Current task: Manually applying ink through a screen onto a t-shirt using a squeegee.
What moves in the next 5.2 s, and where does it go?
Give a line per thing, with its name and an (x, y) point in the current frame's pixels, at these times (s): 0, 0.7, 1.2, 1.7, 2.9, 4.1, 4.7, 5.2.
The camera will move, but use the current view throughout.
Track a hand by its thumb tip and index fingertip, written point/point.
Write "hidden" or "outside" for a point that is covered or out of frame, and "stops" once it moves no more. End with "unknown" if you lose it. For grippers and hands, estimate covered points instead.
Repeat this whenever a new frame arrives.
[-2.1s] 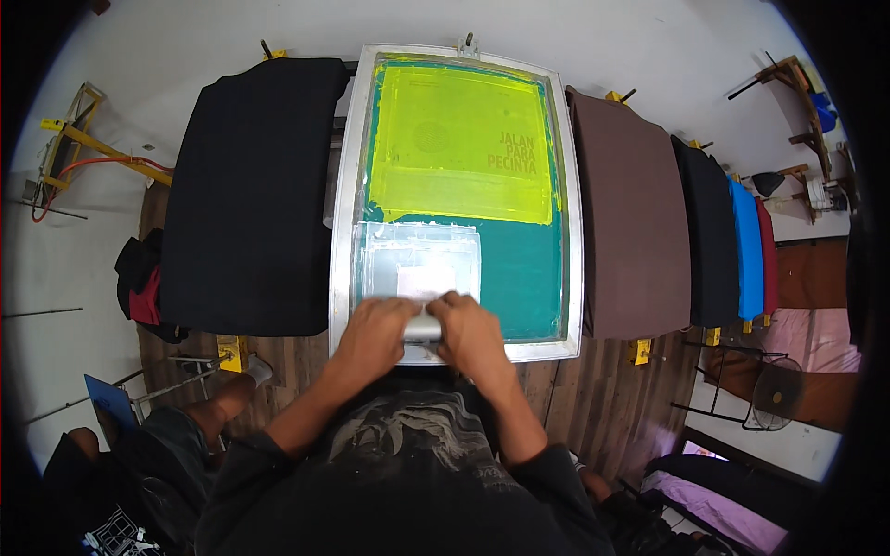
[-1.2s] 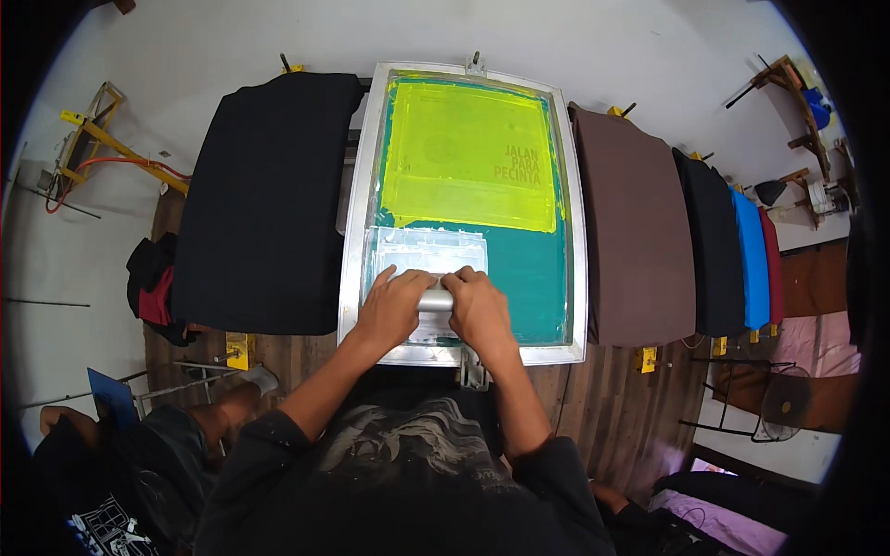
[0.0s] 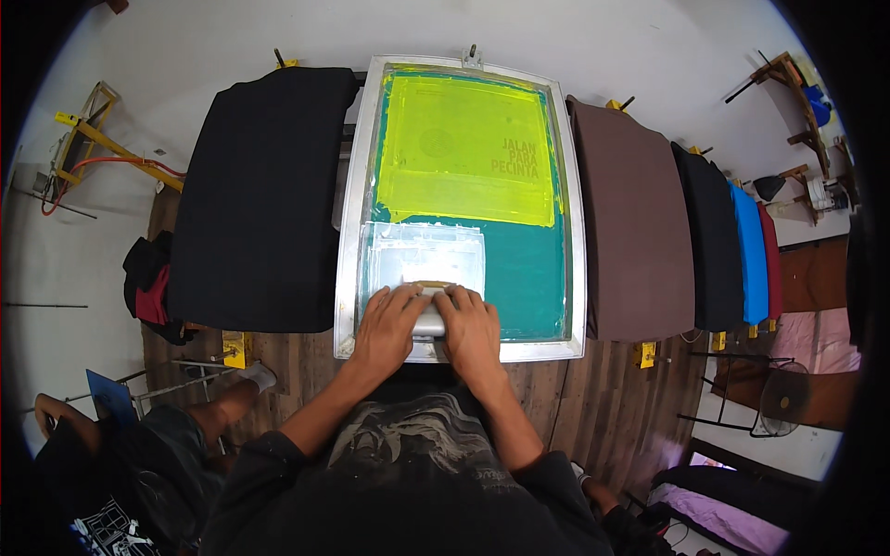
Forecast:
small aluminium-handled squeegee: (430, 310) (428, 317) (429, 316) (431, 316) (430, 330) (426, 349) (428, 255) (429, 280)
left hand: (402, 326)/(425, 298) (399, 334)/(422, 306) (399, 332)/(423, 304) (401, 332)/(424, 306) (402, 341)/(424, 316) (399, 362)/(422, 337) (401, 263)/(421, 250) (407, 283)/(426, 268)
right hand: (452, 326)/(441, 299) (445, 328)/(436, 304) (449, 330)/(438, 303) (451, 332)/(440, 305) (449, 342)/(438, 315) (452, 359)/(437, 334) (448, 271)/(440, 253) (447, 288)/(438, 267)

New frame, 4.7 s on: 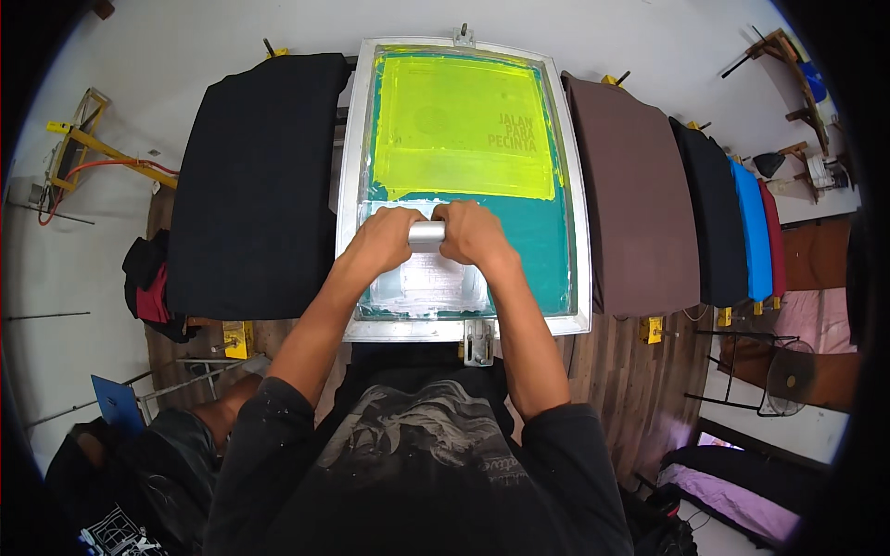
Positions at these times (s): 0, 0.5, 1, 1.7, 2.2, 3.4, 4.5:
small aluminium-handled squeegee: (427, 232) (429, 258) (434, 304) (429, 322) (431, 233) (425, 259) (421, 251)
left hand: (399, 242)/(420, 227) (406, 262)/(426, 246) (409, 314)/(424, 302) (404, 334)/(425, 306) (403, 242)/(422, 229) (401, 260)/(421, 247) (397, 254)/(421, 238)
right hand: (448, 248)/(439, 230) (448, 265)/(438, 245) (454, 316)/(442, 297) (454, 335)/(438, 308) (453, 240)/(439, 226) (449, 260)/(437, 246) (443, 252)/(432, 236)

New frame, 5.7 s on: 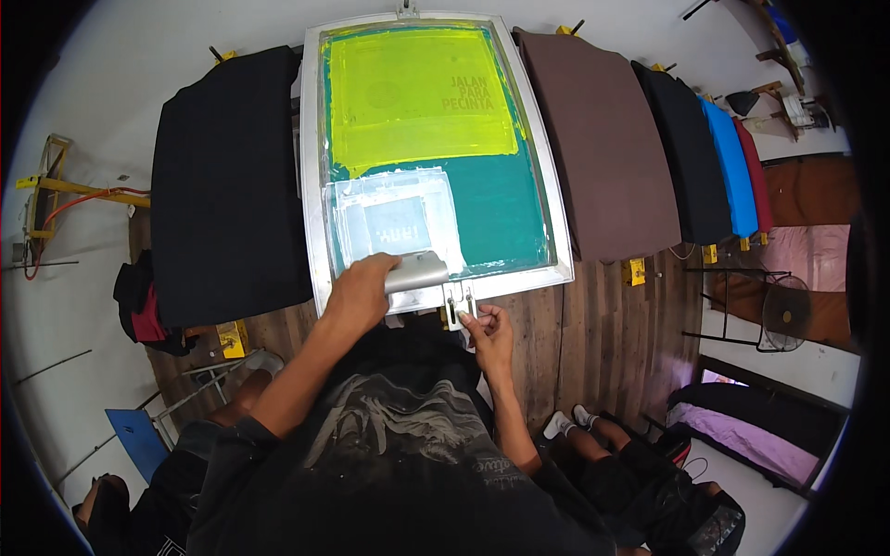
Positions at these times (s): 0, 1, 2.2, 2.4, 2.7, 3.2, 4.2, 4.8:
small aluminium-handled squeegee: (410, 272) (425, 279) (409, 255) (416, 281) (411, 233) (406, 267) (412, 201) (416, 263)
left hand: (377, 288)/(395, 260) (393, 293)/(405, 267) (391, 269)/(399, 241) (394, 299)/(407, 271) (384, 242)/(396, 223) (379, 278)/(397, 251) (391, 211)/(405, 198) (392, 277)/(405, 262)
right hand: (463, 316)/(478, 309) (473, 318)/(487, 313) (432, 264)/(417, 239) (439, 296)/(420, 263) (435, 240)/(420, 215) (427, 276)/(414, 250) (433, 207)/(425, 190) (436, 272)/(428, 252)

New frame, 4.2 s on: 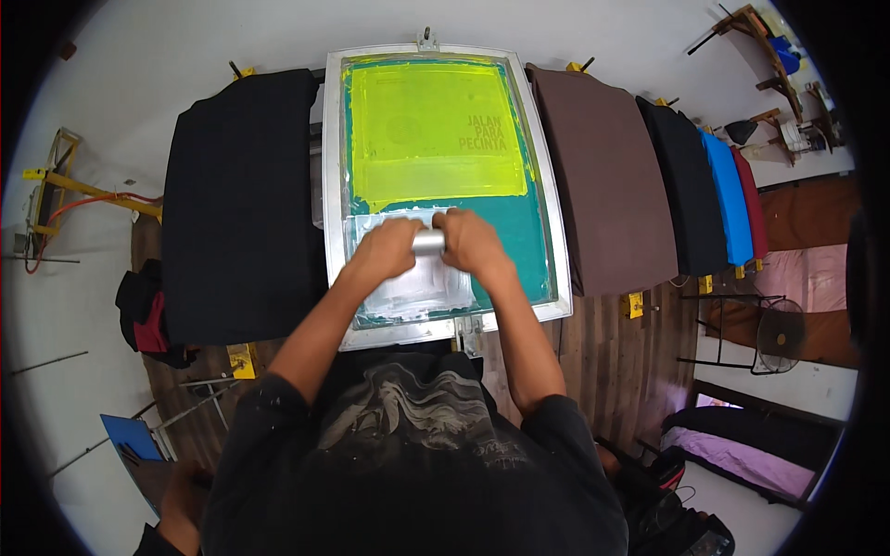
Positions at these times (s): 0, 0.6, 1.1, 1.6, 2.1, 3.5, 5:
small aluminium-handled squeegee: (428, 240) (432, 299) (424, 301) (411, 224) (413, 247) (401, 226) (415, 300)
left hand: (407, 249)/(421, 236) (407, 312)/(419, 298) (396, 313)/(410, 290) (384, 239)/(397, 225) (387, 257)/(406, 241) (384, 242)/(393, 232) (402, 332)/(410, 294)
right hand: (448, 247)/(440, 230) (448, 309)/(441, 289) (440, 312)/(430, 287) (427, 231)/(416, 217) (426, 251)/(420, 240) (421, 235)/(414, 225) (431, 321)/(425, 293)

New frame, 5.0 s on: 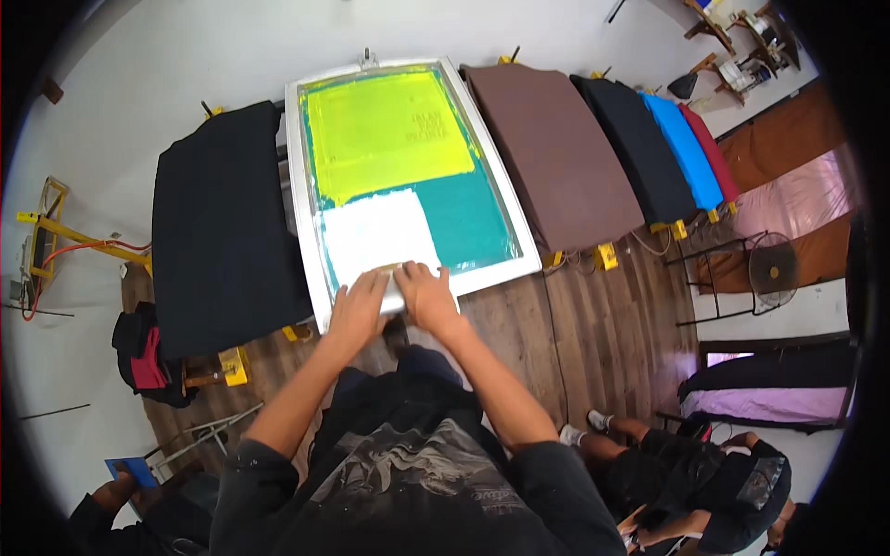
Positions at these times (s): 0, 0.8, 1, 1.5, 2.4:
small aluminium-handled squeegee: (394, 289) (396, 310) stops
left hand: (383, 314)/(384, 276) (306, 273)/(294, 274) (307, 267)/(310, 287) (293, 268)/(301, 275) (272, 255)/(284, 268)
right hand: (409, 301)/(399, 274) (516, 227)/(528, 235) (523, 221)/(524, 240) (542, 213)/(531, 242) (535, 220)/(528, 250)

